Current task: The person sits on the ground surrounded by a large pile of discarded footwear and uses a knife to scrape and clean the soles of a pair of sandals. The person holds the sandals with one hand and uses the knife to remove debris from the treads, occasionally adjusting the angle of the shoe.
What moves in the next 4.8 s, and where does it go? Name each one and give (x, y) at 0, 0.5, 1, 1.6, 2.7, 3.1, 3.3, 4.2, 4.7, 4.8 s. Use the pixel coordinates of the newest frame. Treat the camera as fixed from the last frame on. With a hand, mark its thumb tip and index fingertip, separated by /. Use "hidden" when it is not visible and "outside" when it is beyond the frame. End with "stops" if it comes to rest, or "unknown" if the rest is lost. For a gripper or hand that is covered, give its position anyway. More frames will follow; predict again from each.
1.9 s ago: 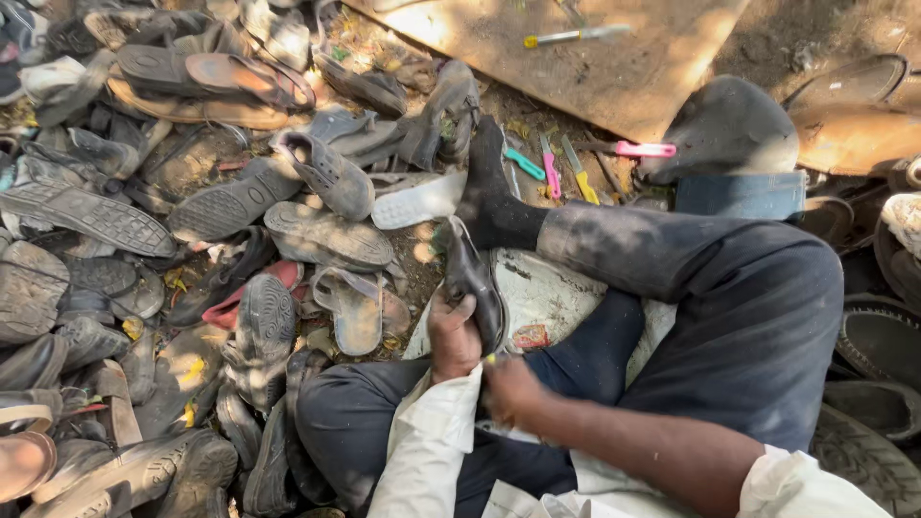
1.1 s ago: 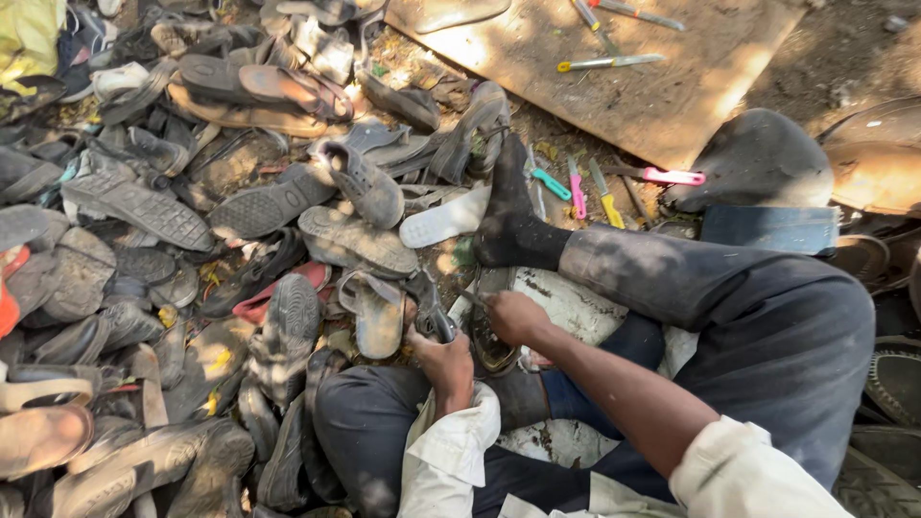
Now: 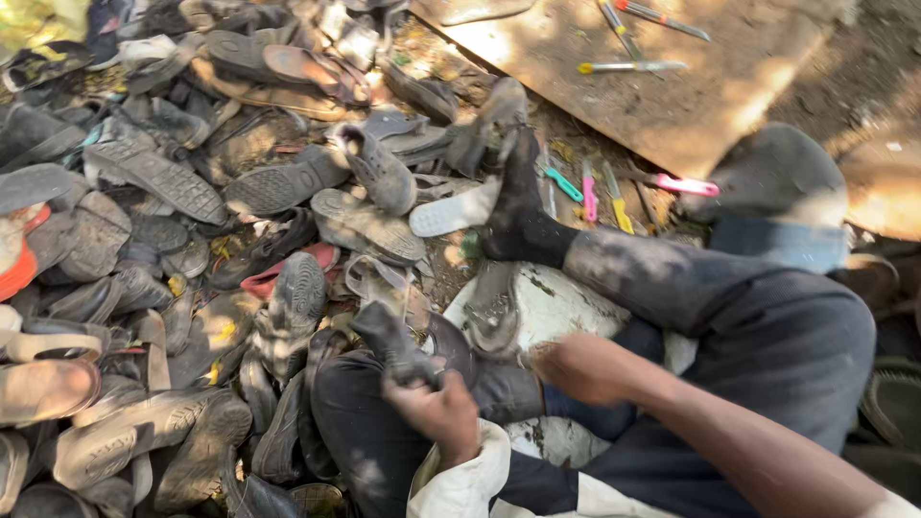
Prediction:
yellow-handled knife: hidden (534, 327) (524, 331) (542, 309) (573, 303) (586, 300) (572, 307) (587, 294) (596, 296) (589, 291)
black leather shoe upper: (400, 350) (460, 283) (445, 282) hidden hidden hidden hidden hidden hidden hidden
dusty dark shoe upper: (368, 230) (368, 230) (368, 230) (368, 230) (368, 230) (368, 230) (359, 245) (479, 301) (486, 304) (487, 303)
dusty brown shoe sole: (368, 223) (368, 223) (368, 223) (368, 223) (368, 223) (368, 223) (355, 240) (454, 297) stops
tan sandal with grey straps: (377, 285) (377, 285) (377, 285) (377, 285) (392, 303) (360, 280) (372, 281) (418, 284) stops
left hand: (442, 373)/(388, 361) (471, 319)/(435, 283) (457, 327)/(429, 300) (320, 19)/outside (386, 307)/(361, 314) (404, 286)/(380, 275) (436, 261)/(421, 234) (473, 303)/(449, 294) (514, 306)/(498, 317) (507, 321)/(496, 320)
right hand: (544, 375)/(547, 374) (551, 338)/(540, 325) (539, 345)/(525, 324) (537, 309)/(545, 296) (658, 267)/(646, 271) (578, 326)/(565, 341) (568, 326)/(566, 347) (588, 317)/(575, 343) stops

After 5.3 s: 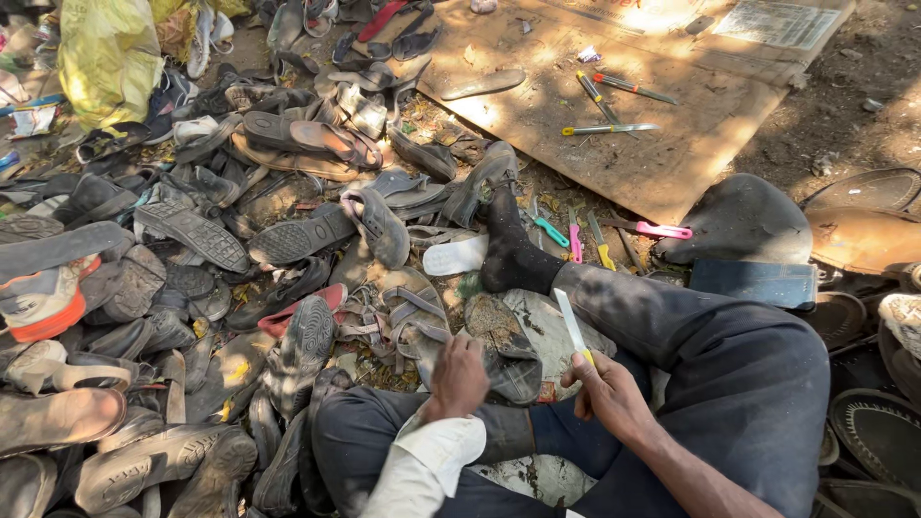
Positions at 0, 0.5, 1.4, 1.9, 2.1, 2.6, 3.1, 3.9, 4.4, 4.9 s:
yellow-handled knife: (574, 331) (575, 337) (498, 348) (515, 365) (501, 357) (524, 374) (532, 395) (516, 365) (554, 358) (549, 352)
dusty dark shoe upper: (504, 350) (486, 322) (472, 323) (473, 321) (480, 316) (494, 319) (517, 326) (527, 331) (536, 337) (534, 312)
dusty brown shoe sole: (497, 334) (489, 311) (478, 310) (477, 309) (484, 306) (496, 306) (512, 314) (520, 332) (483, 340) (488, 333)
left hand: (483, 359)/(480, 352) (494, 349)/(479, 319) (486, 357)/(479, 358) (480, 355)/(480, 364) (485, 349)/(480, 358) (511, 341)/(503, 341) (526, 328)/(517, 329) (517, 342)/(521, 325) (544, 351)/(531, 354) (533, 323)/(524, 324)
right hand: (579, 354)/(569, 379) (580, 361)/(571, 388) (512, 356)/(525, 360) (536, 383)/(543, 386) (515, 367)/(524, 372) (525, 377)/(533, 397) (530, 412)/(532, 433) (511, 367)/(507, 390) (552, 367)/(564, 390) (542, 366)/(550, 380)

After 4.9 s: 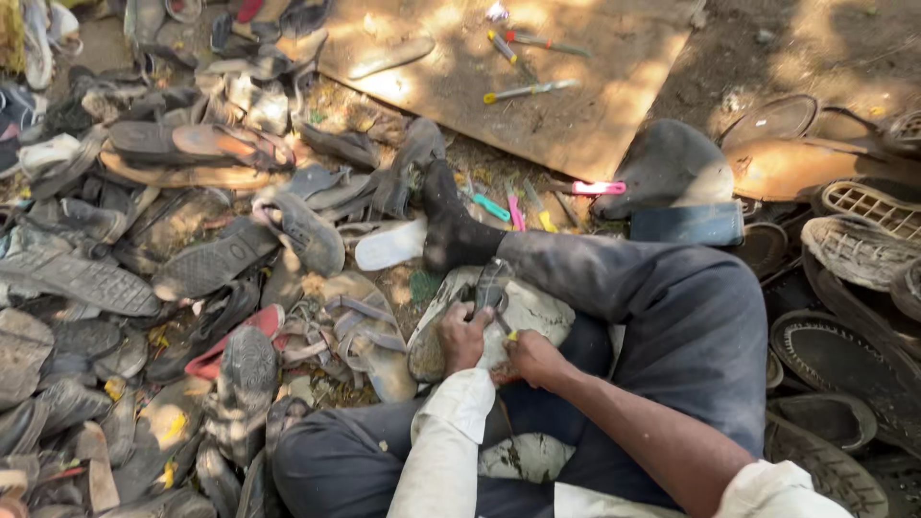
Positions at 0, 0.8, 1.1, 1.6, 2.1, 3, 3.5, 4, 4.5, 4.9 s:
yellow-handled knife: (508, 331) (479, 319) (482, 318) (482, 355) (492, 342) (494, 367) (470, 304) (452, 287) (462, 318) (470, 345)
dusty dark shoe upper: (486, 298) (435, 276) (426, 277) (432, 290) (445, 293) (455, 314) (422, 311) (414, 302) stops
dusty brown shoe sole: (443, 331) (435, 279) (423, 277) (424, 295) (443, 295) (477, 306) (451, 334) stops
left hand: (487, 308)/(478, 310) (447, 291)/(451, 298) (435, 293)/(440, 294) (468, 314)/(423, 288) (478, 307)/(440, 304) (440, 298)/(458, 312) (412, 312)/(390, 283) (433, 304)/(420, 302) (430, 301)/(425, 309) (425, 306)/(420, 316)
right hand: (504, 347)/(515, 359) (486, 339)/(495, 340) (487, 335)/(497, 352) (492, 367)/(502, 380) (494, 352)/(497, 356) (488, 369)/(494, 372) (487, 319)/(478, 301) (459, 294)/(453, 287) (455, 318)/(458, 309) (461, 334)/(466, 334)

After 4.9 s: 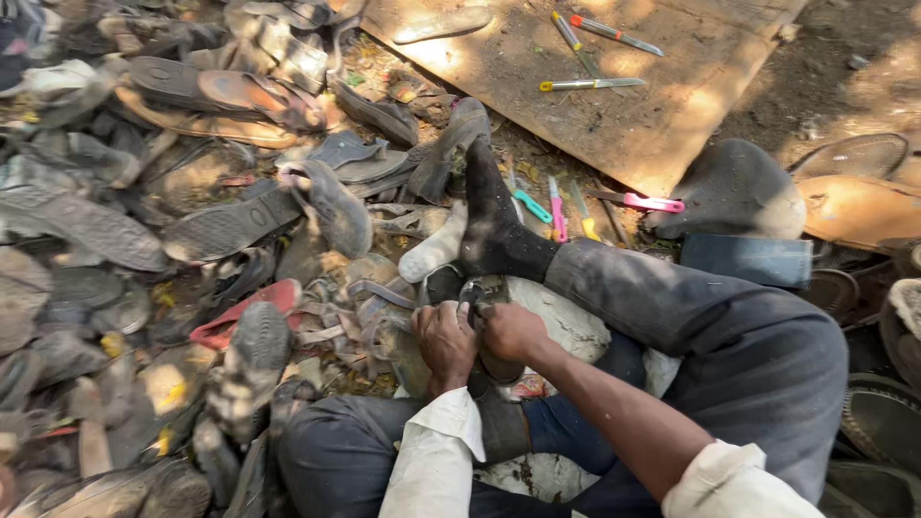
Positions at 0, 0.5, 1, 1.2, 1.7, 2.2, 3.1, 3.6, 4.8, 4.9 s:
yellow-handled knife: (502, 346) (511, 387) (514, 411) (540, 357) (504, 344) (554, 292) (538, 311) hidden (573, 311) (583, 339)
dusty dark shoe upper: (453, 298) (434, 335) (459, 366) (427, 350) (403, 327) (450, 319) hidden hidden hidden hidden
tan sandal with grey straps: (389, 317) (389, 317) (389, 317) (389, 317) (389, 317) (389, 317) (389, 317) (389, 317) (483, 313) (460, 306)
left hand: (465, 302)/(458, 311) (446, 324)/(439, 328) (435, 343)/(424, 347) (418, 343)/(408, 345) (471, 321)/(433, 317) (419, 306)/(395, 287) (377, 335)/(374, 333) (373, 330)/(361, 329) (495, 314)/(473, 312) (481, 305)/(460, 307)
right hand: (493, 333)/(497, 334) (535, 379)/(518, 359) (523, 411)/(509, 404) (556, 376)/(547, 366) (521, 355)/(511, 336) (567, 317)/(560, 292) (521, 352)/(523, 353) (597, 242)/(599, 244) (586, 333)/(578, 359) (585, 344)/(582, 369)

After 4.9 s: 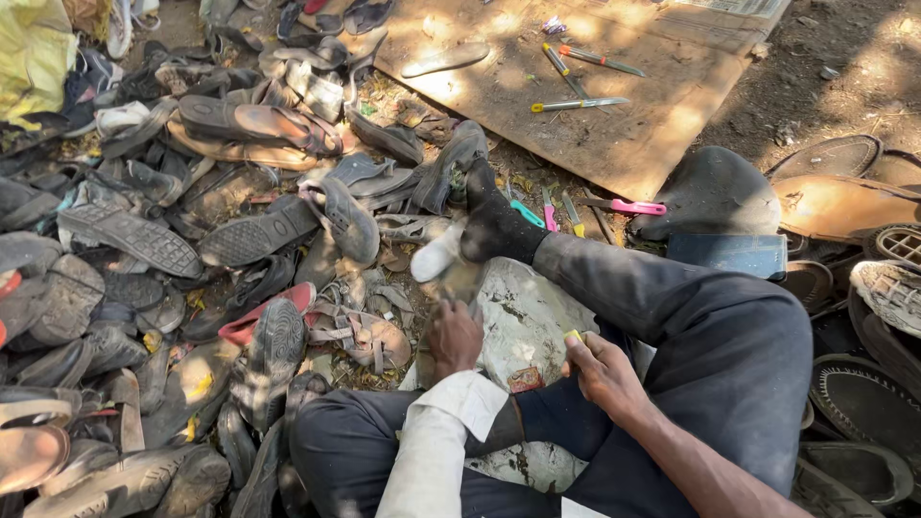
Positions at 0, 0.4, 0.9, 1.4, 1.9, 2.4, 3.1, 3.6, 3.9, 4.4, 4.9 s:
yellow-handled knife: (571, 335) (506, 317) (487, 311) (485, 325) (484, 324) (435, 286) (449, 327) (478, 289) (517, 277) (489, 318) (486, 327)
tan sandal with grey straps: (456, 299) (449, 310) (446, 302) (442, 304) (447, 311) (433, 298) (436, 311) (447, 320) (443, 315) (442, 308) (441, 303)
left hand: (482, 308)/(464, 310) (465, 311)/(458, 305) (461, 312)/(456, 306) (455, 312)/(451, 311) (399, 305)/(396, 304) (369, 284)/(379, 294) (358, 305)/(367, 316) (378, 308)/(358, 278) (475, 333)/(464, 320) (462, 317)/(461, 326) (456, 317)/(453, 319)
right hand: (573, 339)/(571, 364) (520, 333)/(515, 313) (490, 313)/(482, 298) (504, 345)/(493, 321) (493, 336)/(488, 326) (451, 299)/(443, 284) (454, 341)/(446, 323) (491, 312)/(489, 286) (525, 300)/(526, 276) (497, 322)/(502, 329) (496, 339)/(500, 342)

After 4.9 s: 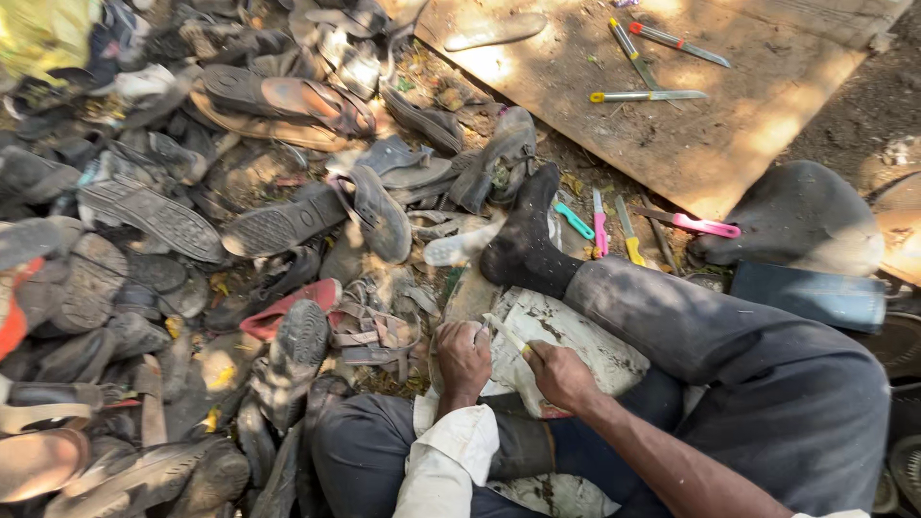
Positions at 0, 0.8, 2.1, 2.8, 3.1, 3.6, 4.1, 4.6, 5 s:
yellow-handled knife: (514, 340) (502, 377) (478, 353) (489, 354) (519, 349) (509, 377) (521, 391) (522, 404) (513, 380)
tan sandal with grey straps: (468, 314) (474, 322) (467, 322) (464, 338) (464, 331) (473, 336) (474, 332) (483, 334) (480, 343)
left hand: (483, 330)/(480, 332) (441, 310)/(444, 313) (445, 331)/(444, 334) (426, 340)/(433, 315) (479, 376)/(473, 381) (491, 379)/(488, 379) (489, 373)/(492, 374) (481, 353)/(474, 366) (474, 388)/(456, 386)
right hand: (525, 354)/(528, 357) (517, 383)/(520, 386) (488, 367)/(479, 340) (504, 366)/(491, 348) (534, 363)/(527, 341) (511, 379)/(513, 379) (532, 407)/(532, 405) (533, 414)/(532, 408) (521, 389)/(520, 382)

